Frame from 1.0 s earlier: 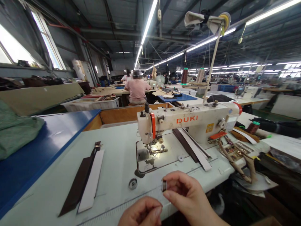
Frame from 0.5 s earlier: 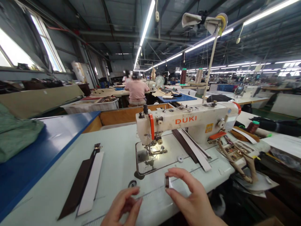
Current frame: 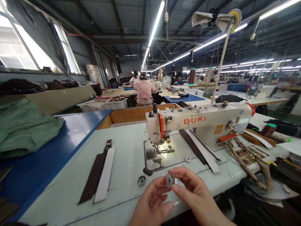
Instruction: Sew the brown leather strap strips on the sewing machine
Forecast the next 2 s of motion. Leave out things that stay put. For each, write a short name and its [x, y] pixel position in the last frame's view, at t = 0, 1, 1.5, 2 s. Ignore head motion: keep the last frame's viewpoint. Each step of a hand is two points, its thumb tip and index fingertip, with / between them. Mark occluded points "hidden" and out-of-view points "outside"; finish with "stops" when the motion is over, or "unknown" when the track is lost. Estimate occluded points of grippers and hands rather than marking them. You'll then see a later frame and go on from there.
metal bobbin with dark thread: [170, 181] [169, 191] [171, 185] [167, 186]
left hand: [173, 202]/[168, 182] [163, 196]/[167, 190] unknown
right hand: [173, 186]/[171, 175] [172, 198]/[168, 189] [172, 186]/[173, 184] [168, 186]/[168, 185]

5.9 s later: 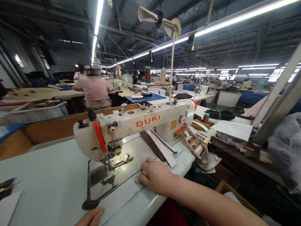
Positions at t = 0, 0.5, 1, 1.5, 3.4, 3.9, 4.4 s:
thread snips on a fabric cord: hidden hidden [196, 134] [140, 204] [188, 137] hidden hidden
right hand: [139, 178]/[141, 176] [186, 125]/[187, 122] [189, 139]/[192, 143] [135, 202]/outside unknown

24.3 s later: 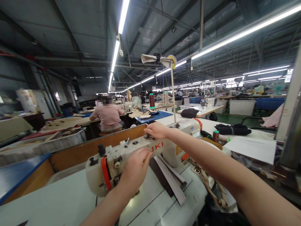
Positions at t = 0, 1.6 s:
right hand: [143, 132]/[148, 136] [202, 136]/[201, 137]

